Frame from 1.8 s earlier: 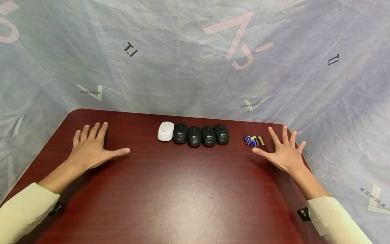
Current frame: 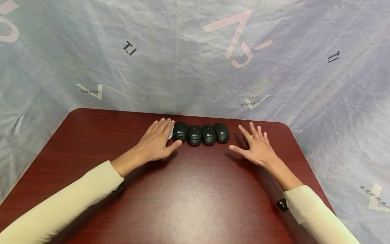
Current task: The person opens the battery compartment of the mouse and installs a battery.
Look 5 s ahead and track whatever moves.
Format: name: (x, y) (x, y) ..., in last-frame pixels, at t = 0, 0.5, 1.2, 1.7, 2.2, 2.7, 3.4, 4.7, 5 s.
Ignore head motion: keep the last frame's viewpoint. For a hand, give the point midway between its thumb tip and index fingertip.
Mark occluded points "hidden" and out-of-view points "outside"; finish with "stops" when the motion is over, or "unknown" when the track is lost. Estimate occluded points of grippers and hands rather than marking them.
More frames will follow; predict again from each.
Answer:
black wireless mouse: (222, 133) (222, 133) (222, 133) (222, 133) (222, 133) (224, 135) (226, 145) (207, 158) (199, 159)
left hand: (177, 132) (190, 132) (209, 137) (218, 140) (223, 141) (225, 145) (227, 157) (203, 168) (195, 169)
right hand: (236, 136) (233, 136) (230, 137) (227, 137) (226, 139) (228, 142) (233, 156) (214, 169) (206, 169)

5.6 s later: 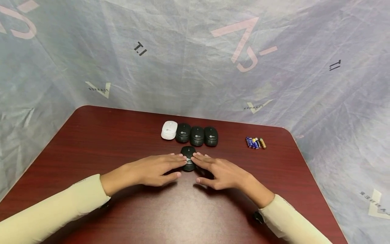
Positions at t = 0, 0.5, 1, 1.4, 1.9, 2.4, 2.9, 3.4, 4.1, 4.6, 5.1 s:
black wireless mouse: (188, 159) (180, 159) (179, 159) (179, 160) (178, 160) (178, 158) (179, 157) (178, 162) stops
black battery cover: hidden hidden hidden hidden hidden hidden hidden (183, 152) (184, 151) (185, 149) (185, 143)
left hand: (184, 169) (174, 169) (173, 161) (177, 161) (176, 161) (177, 157) (178, 152) (180, 151) (181, 151) (183, 153) (182, 154)
right hand: (194, 170) (185, 170) (186, 161) (182, 162) (184, 159) (184, 156) (185, 158) (184, 161) (181, 155) (182, 151) (185, 144)

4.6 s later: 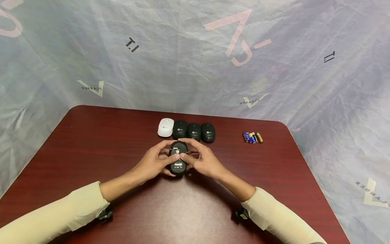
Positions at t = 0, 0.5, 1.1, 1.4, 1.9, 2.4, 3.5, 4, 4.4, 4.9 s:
black wireless mouse: (178, 159) (176, 161) (172, 161) stops
black battery cover: (182, 146) (181, 140) (198, 150) (210, 155) (230, 160) (248, 161) (254, 163) stops
left hand: (180, 150) (178, 152) (173, 152) stops
right hand: (179, 148) (181, 141) (198, 149) (211, 155) (230, 159) (248, 161) (257, 157) (264, 145) (266, 138) (262, 134)

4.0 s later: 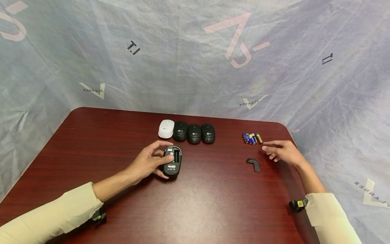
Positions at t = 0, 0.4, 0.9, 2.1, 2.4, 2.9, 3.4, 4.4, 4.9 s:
gold and green AA battery: (259, 138) (259, 138) (259, 138) (263, 137) (263, 139) (260, 136) (244, 135) (207, 146) (197, 147)
right hand: (264, 146) (266, 139) (262, 135) (263, 136) (264, 136) (261, 131) (245, 131) (206, 142) (196, 144)

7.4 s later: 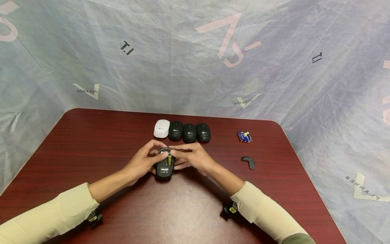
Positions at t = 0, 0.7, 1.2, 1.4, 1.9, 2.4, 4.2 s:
black wireless mouse: (165, 164) (164, 165) (165, 163) (162, 162) (148, 155) (134, 151) (100, 128)
gold and green AA battery: (170, 159) (169, 160) (169, 157) (167, 156) (153, 150) (139, 146) (105, 122)
left hand: (168, 151) (167, 152) (167, 153) (162, 152) (146, 148) (131, 144) unknown
right hand: (170, 151) (168, 152) (169, 150) (166, 149) (154, 150) (138, 150) (102, 134)

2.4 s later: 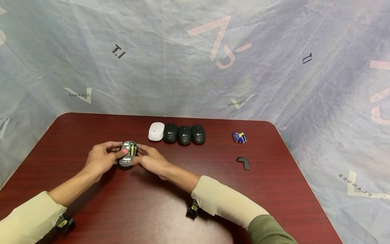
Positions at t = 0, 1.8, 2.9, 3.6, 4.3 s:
black wireless mouse: (127, 155) (93, 131) stops
gold and green AA battery: (132, 149) (98, 126) stops
right hand: (132, 153) (95, 138) (112, 145) (138, 150) (160, 151)

